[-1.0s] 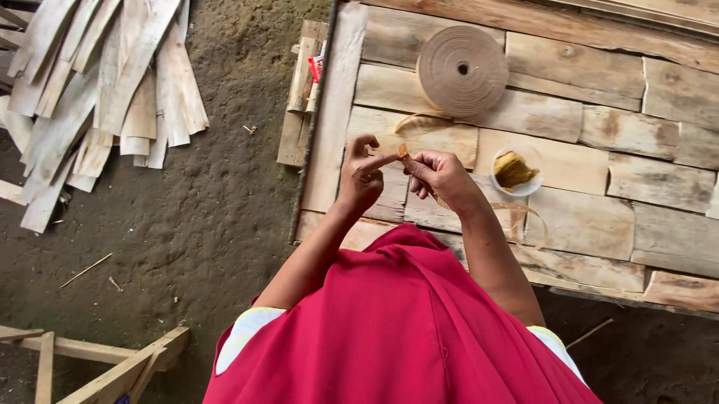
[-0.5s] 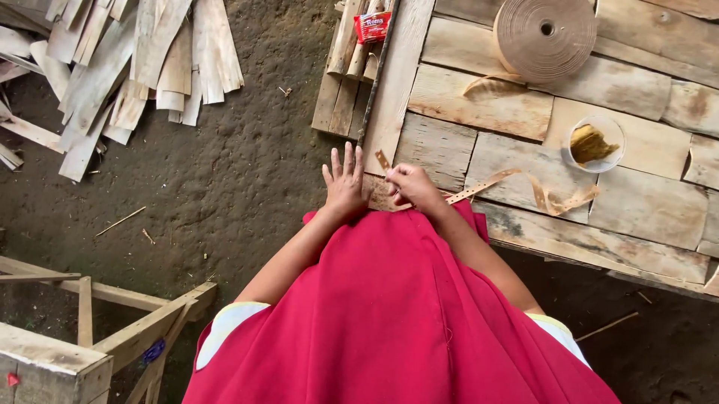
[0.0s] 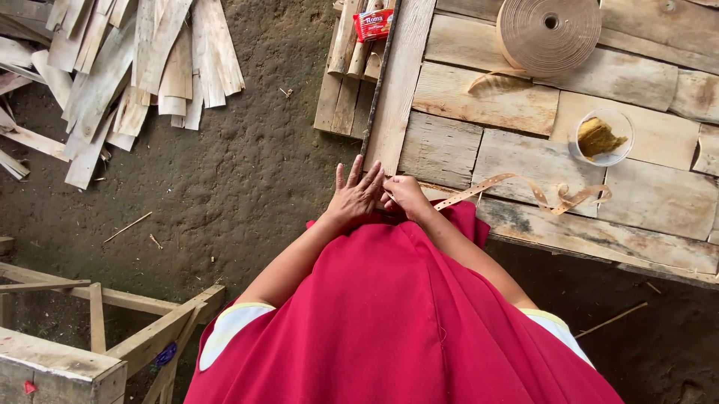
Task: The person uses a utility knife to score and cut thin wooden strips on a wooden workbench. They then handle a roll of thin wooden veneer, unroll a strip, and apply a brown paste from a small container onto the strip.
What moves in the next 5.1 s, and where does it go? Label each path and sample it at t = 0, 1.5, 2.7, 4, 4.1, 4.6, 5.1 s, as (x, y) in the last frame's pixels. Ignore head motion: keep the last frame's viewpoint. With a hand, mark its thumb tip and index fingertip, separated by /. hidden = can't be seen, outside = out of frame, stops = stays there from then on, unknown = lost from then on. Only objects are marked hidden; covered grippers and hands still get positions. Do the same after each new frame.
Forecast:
perforated brown tape strip: (511, 176) (538, 212) (479, 179) (479, 173) (481, 171) (478, 170) (460, 170)
left hand: (376, 199)/(386, 172) (414, 191)/(404, 148) (368, 189)/(363, 193) (370, 193)/(367, 195) (369, 193)/(368, 195) (383, 197)/(377, 196) (377, 215)/(385, 210)
right hand: (383, 184)/(382, 188) (424, 152)/(411, 141) (383, 174)/(389, 168) (377, 176)/(401, 162) (373, 181)/(401, 163) (380, 188)/(403, 161) (389, 141)/(393, 140)

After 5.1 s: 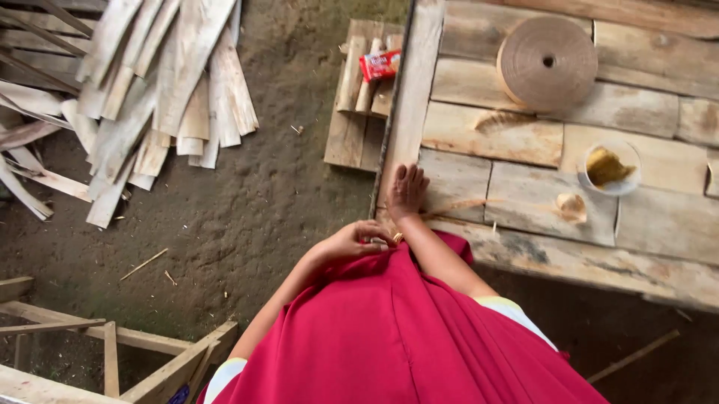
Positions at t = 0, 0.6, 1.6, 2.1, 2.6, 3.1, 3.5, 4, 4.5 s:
perforated brown tape strip: (466, 203) (478, 186) (677, 193) (699, 134) (682, 151) (668, 168) (662, 157) (636, 159) (636, 141)
left hand: (387, 249)/(396, 245) (458, 158)/(456, 131) (670, 182)/(670, 180) outside (643, 171)/(631, 162) (601, 169)/(589, 174) (603, 161)/(582, 170) (584, 168)/(570, 172) outside/(710, 123)
right hand: (396, 176)/(400, 175) (503, 174)/(486, 169) outside outside outside outside outside (584, 191)/(606, 158) (584, 193)/(604, 158)

